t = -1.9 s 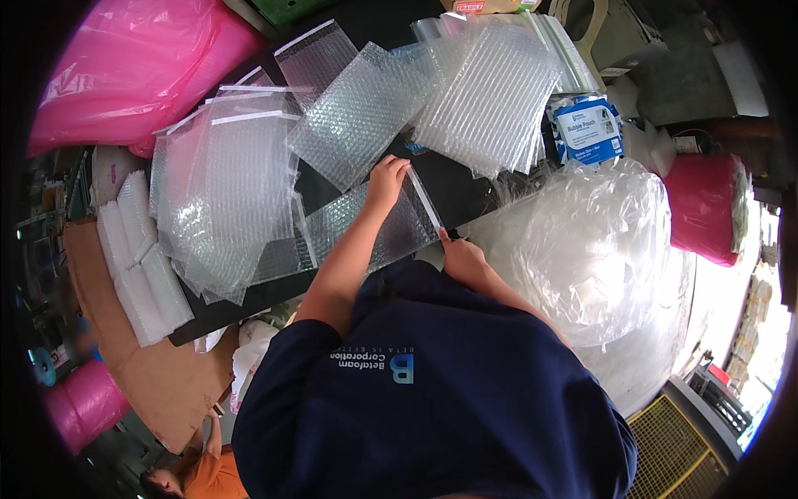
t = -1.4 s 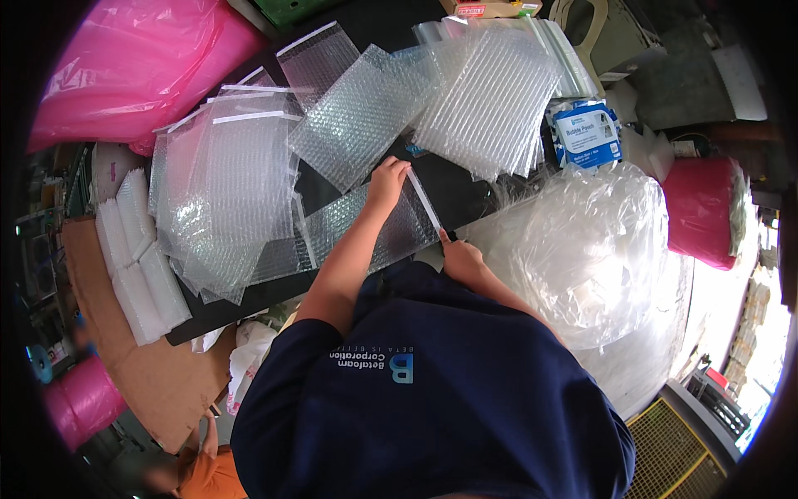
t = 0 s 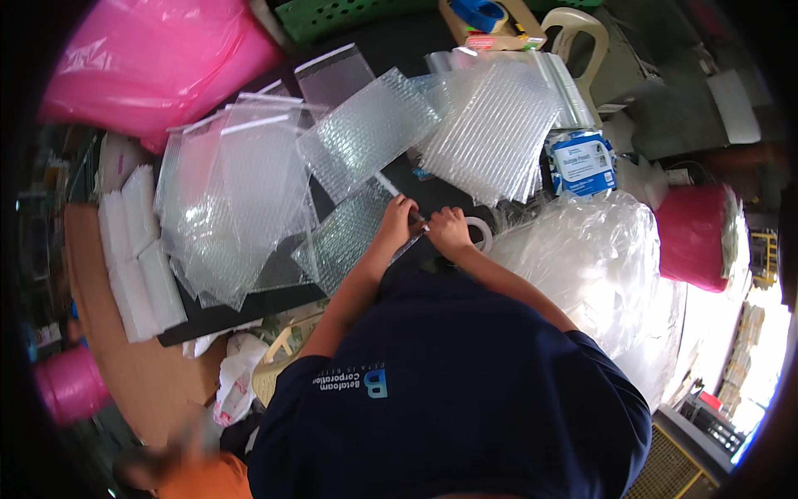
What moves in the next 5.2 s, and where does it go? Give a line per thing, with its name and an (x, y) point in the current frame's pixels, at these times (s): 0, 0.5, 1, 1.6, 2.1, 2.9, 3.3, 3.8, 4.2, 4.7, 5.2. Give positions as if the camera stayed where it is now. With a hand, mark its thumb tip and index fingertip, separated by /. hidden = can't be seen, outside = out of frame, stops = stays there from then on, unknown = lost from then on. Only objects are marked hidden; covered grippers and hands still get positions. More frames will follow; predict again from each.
white double-sided tape roll: (475, 233) (475, 233) (475, 233) (475, 233) (475, 233) (476, 245) (465, 239) (469, 254) (463, 258) (458, 261) hidden
clear bubble pouch: (355, 235) (355, 231) (353, 235) (363, 243) (251, 187) (281, 196) stops
clear bubble pouch: (368, 133) (368, 133) (368, 133) (368, 133) (368, 133) (379, 233) (378, 238) (385, 239) (384, 233) stops
left hand: (421, 224)/(415, 209) (407, 222)/(402, 207) (416, 224)/(408, 204) (377, 230)/(350, 207) (330, 150)/(308, 121) (407, 260)/(404, 251) (435, 225)/(441, 231) (409, 181)/(410, 175) (410, 176)/(408, 167) (409, 174)/(408, 165) (411, 168)/(399, 153)
right hand: (427, 234)/(431, 229) (412, 228)/(415, 225) (421, 221)/(421, 218) (440, 206)/(425, 206) (459, 216)/(445, 196) (493, 241)/(480, 239) (471, 245)/(460, 233) (463, 254)/(457, 240) (462, 256)/(457, 242) (457, 259)/(453, 242) (455, 258)/(452, 242)

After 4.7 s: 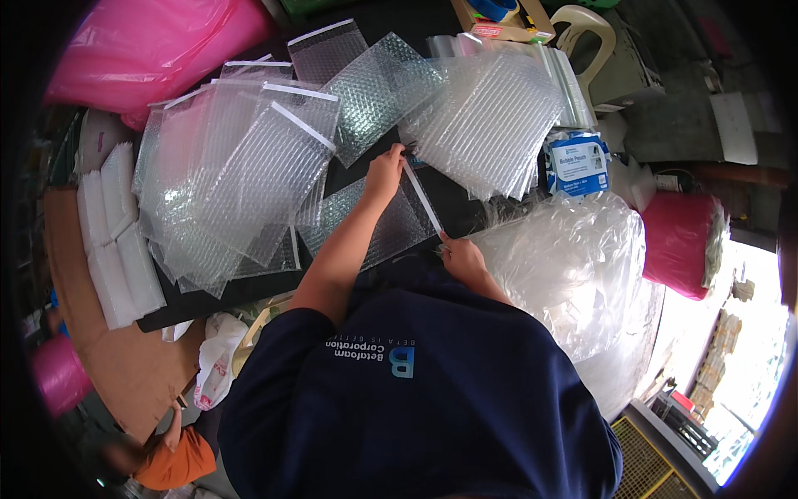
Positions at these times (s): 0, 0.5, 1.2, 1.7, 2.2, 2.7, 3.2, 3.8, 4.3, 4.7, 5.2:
white double-sided tape roll: (445, 252) hidden hidden (463, 221) (463, 221) (463, 221) (462, 243) (520, 204) (454, 234) (454, 244) (454, 268)
clear bubble pouch: (372, 220) (371, 218) (360, 210) (359, 210) (358, 211) (221, 137) (212, 150) stops
clear bubble pouch: (374, 97) (374, 97) (374, 97) (374, 97) (374, 97) (374, 97) (367, 60) (385, 227) (379, 222) (379, 222) (379, 230)
left hand: (402, 160)/(402, 150) (405, 154)/(394, 137) (430, 203)/(421, 197) (425, 201)/(421, 193) (370, 259)/(400, 219) (241, 167)/(223, 132) (366, 108)/(359, 82) (366, 259)/(368, 245) (440, 213)/(438, 229) (449, 233)/(444, 229) (422, 190)/(421, 187)
right hand: (445, 250)/(442, 233) (442, 249)/(441, 232) (441, 211)/(441, 202) (442, 203)/(441, 203) (451, 210)/(438, 194) (455, 212)/(445, 199) (477, 247)/(473, 236) (526, 209)/(534, 197) (455, 243)/(454, 225) (454, 246)/(455, 228) (453, 273)/(451, 255)

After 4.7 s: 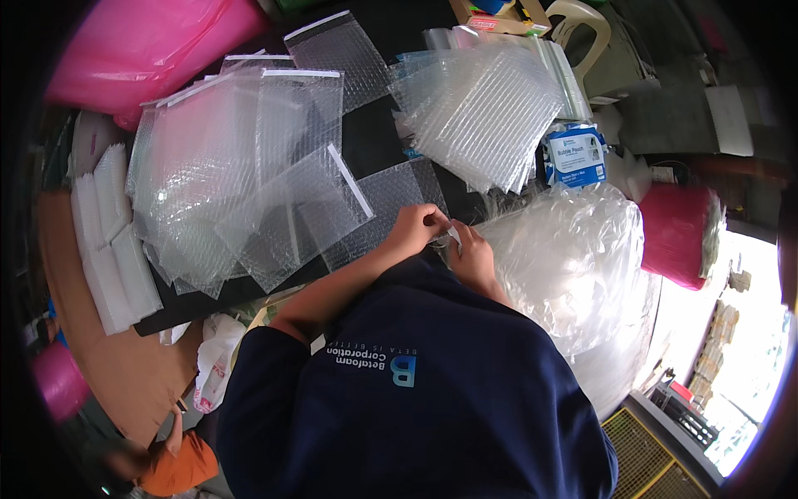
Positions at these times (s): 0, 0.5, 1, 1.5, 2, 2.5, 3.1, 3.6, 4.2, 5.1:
white double-sided tape roll: (454, 237) (454, 261) (448, 262) (446, 261) hidden hidden hidden hidden (475, 242) (475, 242)
clear bubble pouch: (380, 212) (377, 225) (376, 227) (376, 226) (388, 208) (354, 206) (346, 205) (346, 203) (346, 212) (346, 213)
left hand: (448, 225)/(444, 221) (420, 183)/(419, 180) (420, 171)/(417, 170) (421, 170)/(417, 168) (443, 223)/(446, 221) (425, 189)/(417, 180) (413, 187)/(409, 176) (416, 182)/(409, 179) (412, 185)/(408, 181) (411, 187)/(406, 184)
right hand: (454, 239)/(454, 220) (453, 266)/(451, 248) (445, 266)/(445, 243) (442, 267)/(443, 241) (443, 259)/(444, 241) (442, 198)/(437, 188) (425, 197)/(421, 187) (420, 193)/(419, 185) (417, 191)/(416, 180) (414, 189)/(414, 184)

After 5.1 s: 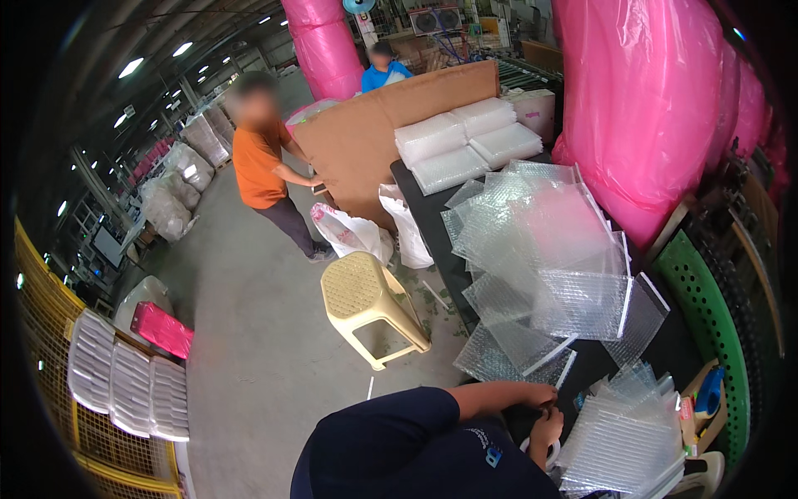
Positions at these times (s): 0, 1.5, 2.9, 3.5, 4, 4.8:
clear bubble pouch: (514, 362) (515, 363) (540, 358) (599, 171) (556, 238) (575, 250)
left hand: (542, 409)/(545, 405) (548, 411)/(549, 408) (546, 371)/(568, 371) (580, 179)/(590, 158) (562, 287)/(571, 270) (525, 429)/(533, 422)

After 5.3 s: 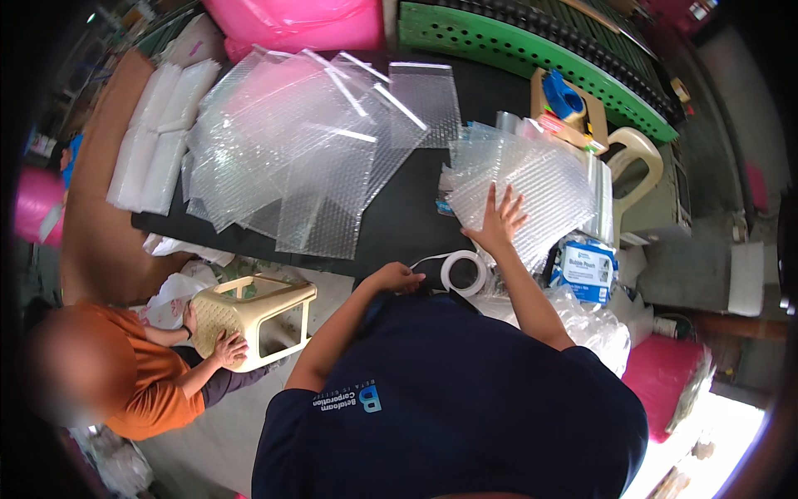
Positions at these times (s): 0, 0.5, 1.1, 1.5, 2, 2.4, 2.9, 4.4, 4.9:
white double-sided tape roll: (464, 272) (464, 272) (464, 272) (464, 272) (464, 272) (464, 272) (464, 272) (468, 262) (458, 245)
stack of clear bubble pouches: (524, 200) (525, 198) (527, 196) (526, 192) (511, 172) (415, 162) (389, 187) (381, 245) (381, 245)
left hand: (424, 275)/(413, 286) (362, 272)/(361, 277) unknown
right hand: (465, 230)/(496, 185) (502, 193)/(536, 174) (549, 208)/(559, 220) (558, 202)/(547, 204) (549, 172)/(536, 165) (469, 186)/(477, 156) (415, 216)/(425, 182) (485, 261)/(480, 255) (474, 241)/(467, 234)

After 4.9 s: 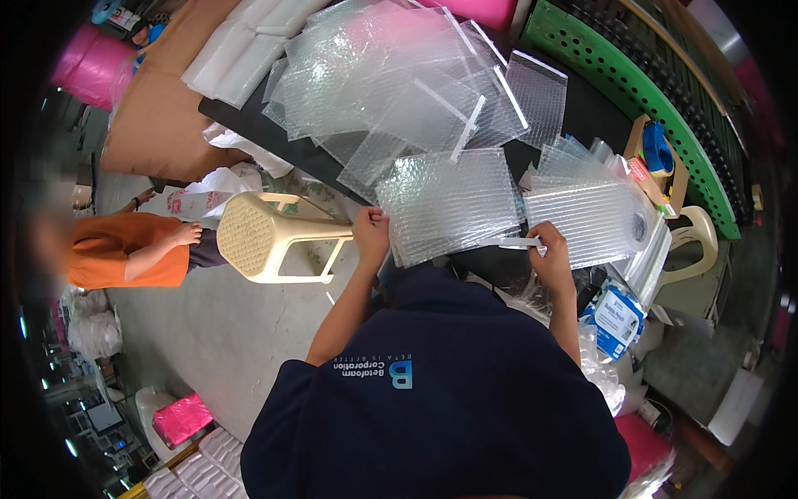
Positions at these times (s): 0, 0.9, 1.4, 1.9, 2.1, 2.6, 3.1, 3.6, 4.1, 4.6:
white double-sided tape roll: (521, 243) (515, 205) (544, 267) (527, 262) (520, 267) (520, 271) (514, 264) hidden hidden hidden
clear bubble pouch: (446, 202) (469, 150) (440, 137) (455, 217) stops
left hand: (388, 218)/(374, 208) (448, 138)/(454, 111) (458, 94)/(484, 76) (499, 182)/(504, 168) (498, 211)/(492, 209) (487, 183)/(487, 173) (482, 171)/(482, 156) stops
right hand: (536, 246)/(534, 236) (530, 204)/(531, 188) (555, 266)/(565, 251) (527, 267)/(536, 262) (520, 274)/(528, 268) (514, 268)/(516, 250) (512, 264)/(510, 253) stops

